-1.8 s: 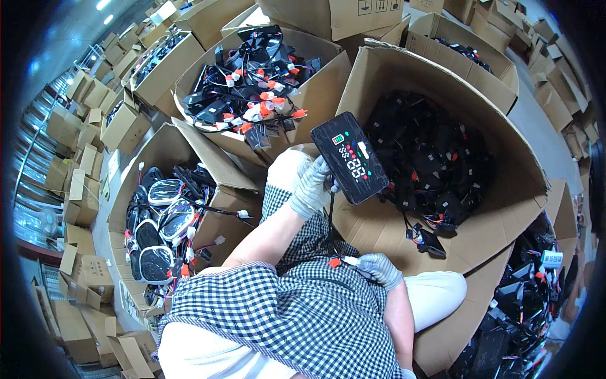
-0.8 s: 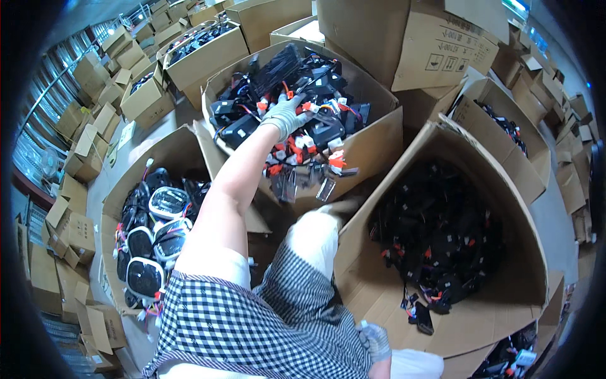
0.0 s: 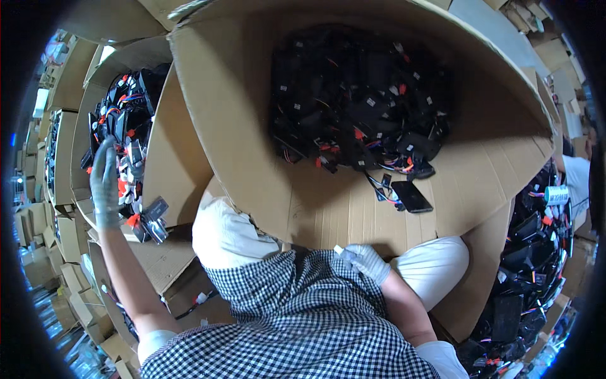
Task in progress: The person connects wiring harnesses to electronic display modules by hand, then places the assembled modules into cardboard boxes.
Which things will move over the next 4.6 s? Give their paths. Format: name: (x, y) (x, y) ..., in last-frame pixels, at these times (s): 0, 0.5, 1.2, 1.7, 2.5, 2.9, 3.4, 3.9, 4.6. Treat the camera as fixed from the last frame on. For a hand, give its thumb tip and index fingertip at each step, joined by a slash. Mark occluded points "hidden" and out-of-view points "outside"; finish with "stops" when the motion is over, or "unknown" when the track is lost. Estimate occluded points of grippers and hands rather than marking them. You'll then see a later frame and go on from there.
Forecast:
white test plug with wires: (341, 251) (339, 246) (348, 241) (365, 270) (347, 283) (331, 292) (333, 289) (341, 265) (382, 273)
black display module with cable: hidden hidden (302, 168) (342, 220) (343, 216) (337, 207) (299, 204) (100, 178) hidden
black display module with cable: hidden hidden hidden (330, 227) (330, 227) (330, 227) (330, 227) (330, 227) (316, 186)
left hand: (112, 154)/(112, 142) (326, 169)/(331, 162) (327, 206)/(325, 200) (349, 279)/(349, 261) (331, 287)/(343, 273) (330, 211)/(333, 198) (273, 225)/(289, 202) (115, 183)/(119, 160) (366, 269)/(367, 252)
right hand: (345, 253)/(338, 258) (341, 249)/(341, 256) (351, 246)/(347, 249) (371, 272)/(363, 276) (354, 283)/(348, 294) (338, 297)/(334, 296) (338, 289)/(332, 287) (348, 269)/(341, 272) (387, 279)/(369, 279)

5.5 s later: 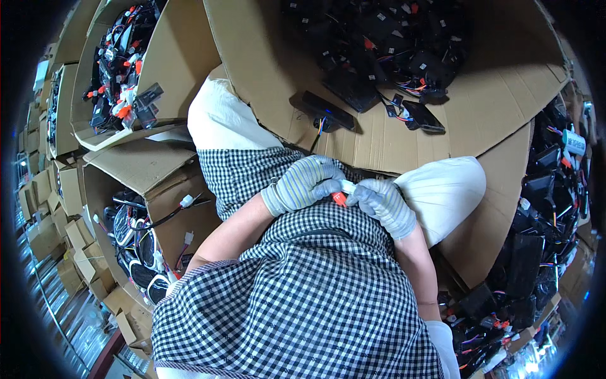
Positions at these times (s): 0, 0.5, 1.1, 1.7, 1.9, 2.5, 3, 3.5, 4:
white test plug with wires: (350, 188) (346, 185) (334, 161) (375, 125) (362, 134) (353, 151) (364, 156) (352, 174) (352, 173)
black display module with cable: (328, 111) (330, 107) (332, 105) (341, 97) (335, 99) (337, 89) (341, 95) (340, 99) (338, 101)
black display module with cable: (423, 117) (423, 117) (423, 117) (423, 117) (408, 132) (365, 114) (373, 112) (369, 115) (365, 119)
left hand: (342, 187)/(342, 179) (337, 190)/(336, 181) (329, 181)/(321, 171) (344, 154)/(325, 156) (340, 143)/(334, 151) (341, 109)/(341, 117) (351, 158)/(347, 148) (342, 177)/(339, 165) (330, 184)/(336, 167)
right hand: (361, 188)/(352, 202) (353, 186)/(348, 197) (341, 159)/(342, 174) (374, 121)/(383, 120) (362, 133)/(363, 140) (362, 154)/(354, 159) (377, 153)/(369, 165) (351, 171)/(347, 175) (349, 171)/(347, 179)

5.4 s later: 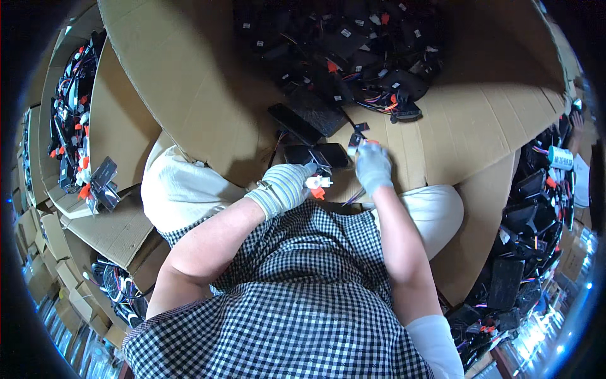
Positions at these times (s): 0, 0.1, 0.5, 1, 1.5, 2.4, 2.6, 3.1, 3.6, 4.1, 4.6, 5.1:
white test plug with wires: (355, 146) (352, 141) (343, 151) (339, 245) (369, 200) (332, 204) (320, 222) (314, 225) (342, 159) (353, 168) (381, 161) (332, 190)
black display module with cable: (294, 124) (294, 125) (289, 126) (279, 131) (289, 131) (288, 124) (268, 129) (265, 132) (270, 128) (267, 122) stops
black display module with cable: (318, 112) (318, 112) (313, 116) (322, 124) (330, 132) (322, 125) (317, 137) (309, 139) (315, 132) (311, 125) (308, 122) (305, 118)
black display module with cable: (406, 112) (406, 112) (406, 112) (406, 112) (406, 112) (406, 112) (406, 112) (406, 112) (406, 112) (386, 105) (359, 122) (359, 123)
left hand: (309, 188)/(308, 173) (310, 189)/(309, 174) (312, 186)/(313, 168) (329, 236)/(345, 219) (329, 195)/(339, 183) (308, 212)/(308, 200) (299, 235)/(301, 230) (291, 238)/(294, 235) (306, 229)/(316, 226) (322, 169)/(315, 172) (292, 125)/(303, 128) (327, 189)/(336, 171)
right hand: (360, 158)/(357, 154) (361, 148)/(359, 143) (349, 155)/(352, 155) (342, 247)/(339, 238) (376, 207)/(355, 204) (340, 201)/(326, 206) (320, 222)/(317, 228) (316, 222)/(317, 233) (356, 161)/(353, 155) (350, 172)/(353, 167) (376, 169)/(367, 167) (327, 194)/(325, 180)

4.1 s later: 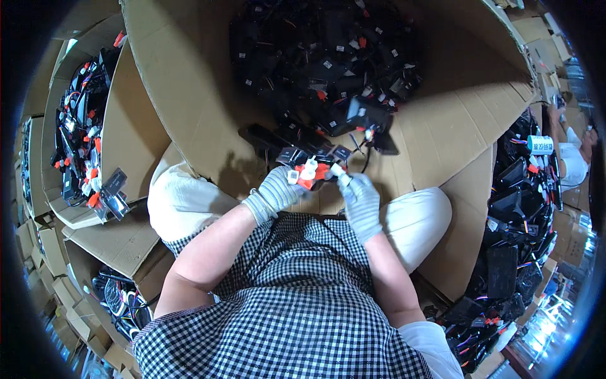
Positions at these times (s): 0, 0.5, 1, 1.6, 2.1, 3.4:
white test plug with wires: (345, 179) (370, 170) (326, 200) (364, 192) (334, 214) (328, 225)
black display module with cable: (371, 118) (347, 136) (347, 137) (353, 144) (351, 154) (324, 132)
left hand: (316, 182)/(309, 185) (286, 141)/(296, 145) (321, 199)/(328, 182) (318, 177)/(318, 179) (313, 214)/(319, 201) (314, 242)/(325, 232)
right hand: (342, 183)/(345, 178) (365, 178)/(357, 177) (322, 203)/(319, 191) (361, 199)/(352, 203) (336, 217)/(339, 217) (337, 147)/(336, 131)

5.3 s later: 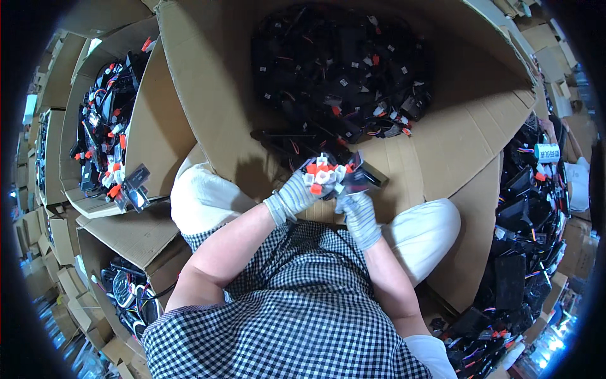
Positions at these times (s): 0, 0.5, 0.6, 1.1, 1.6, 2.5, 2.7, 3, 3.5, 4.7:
white test plug with wires: (342, 190) (365, 192) (351, 190) (336, 211) (322, 242) (356, 209) (367, 218) (359, 190) (331, 179) (334, 184)
black display module with cable: hidden (319, 149) (320, 149) (321, 151) (324, 160) hidden hidden hidden hidden hidden
black display module with cable: (367, 174) (361, 171) (363, 171) (364, 171) (356, 183) hidden hidden hidden hidden hidden
bunch of black display modules: hidden hidden hidden hidden hidden (320, 172) (310, 225) (179, 271) (63, 151) hidden
left hand: (317, 169)/(323, 165) (331, 182)/(331, 181) (333, 184)/(334, 182) (328, 209)/(332, 199) (307, 240)/(317, 236) (327, 183)/(326, 177) (285, 170)/(286, 169) unknown
right hand: (341, 192)/(336, 190) (365, 198)/(365, 193) (358, 196)/(360, 189) (341, 217)/(335, 213) (320, 241)/(330, 244) (366, 211)/(357, 216) (383, 216)/(372, 218) (365, 197)/(362, 196) (356, 198)/(354, 201) (343, 188)/(342, 193)

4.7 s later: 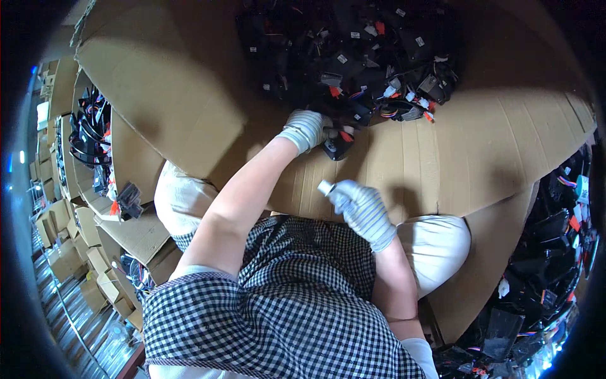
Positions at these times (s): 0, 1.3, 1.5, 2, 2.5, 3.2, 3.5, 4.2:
white test plug with wires: (326, 188) (304, 236) (303, 237) (300, 242) (309, 221) (335, 144) (326, 220) (344, 174)
black display module with cable: (336, 140) (291, 177) (291, 176) (293, 175) (292, 174) (293, 140) (311, 144) (270, 145)
black display module with cable: hidden (338, 128) (338, 128) (338, 128) (338, 128) (323, 142) (331, 190) (292, 161)
left hand: (331, 136)/(327, 125) (295, 243)/(293, 240) (294, 245)/(292, 241) (299, 253)/(296, 247) (295, 241)/(289, 232) (295, 161)/(295, 166) (299, 153)/(309, 157) (285, 172)/(299, 169)
right hand: (334, 194)/(335, 198) (308, 236)/(309, 235) (308, 237)/(309, 236) (305, 241)/(308, 240) (318, 216)/(322, 216) (334, 148)/(333, 154) (335, 223)/(329, 217) (343, 184)/(340, 181)

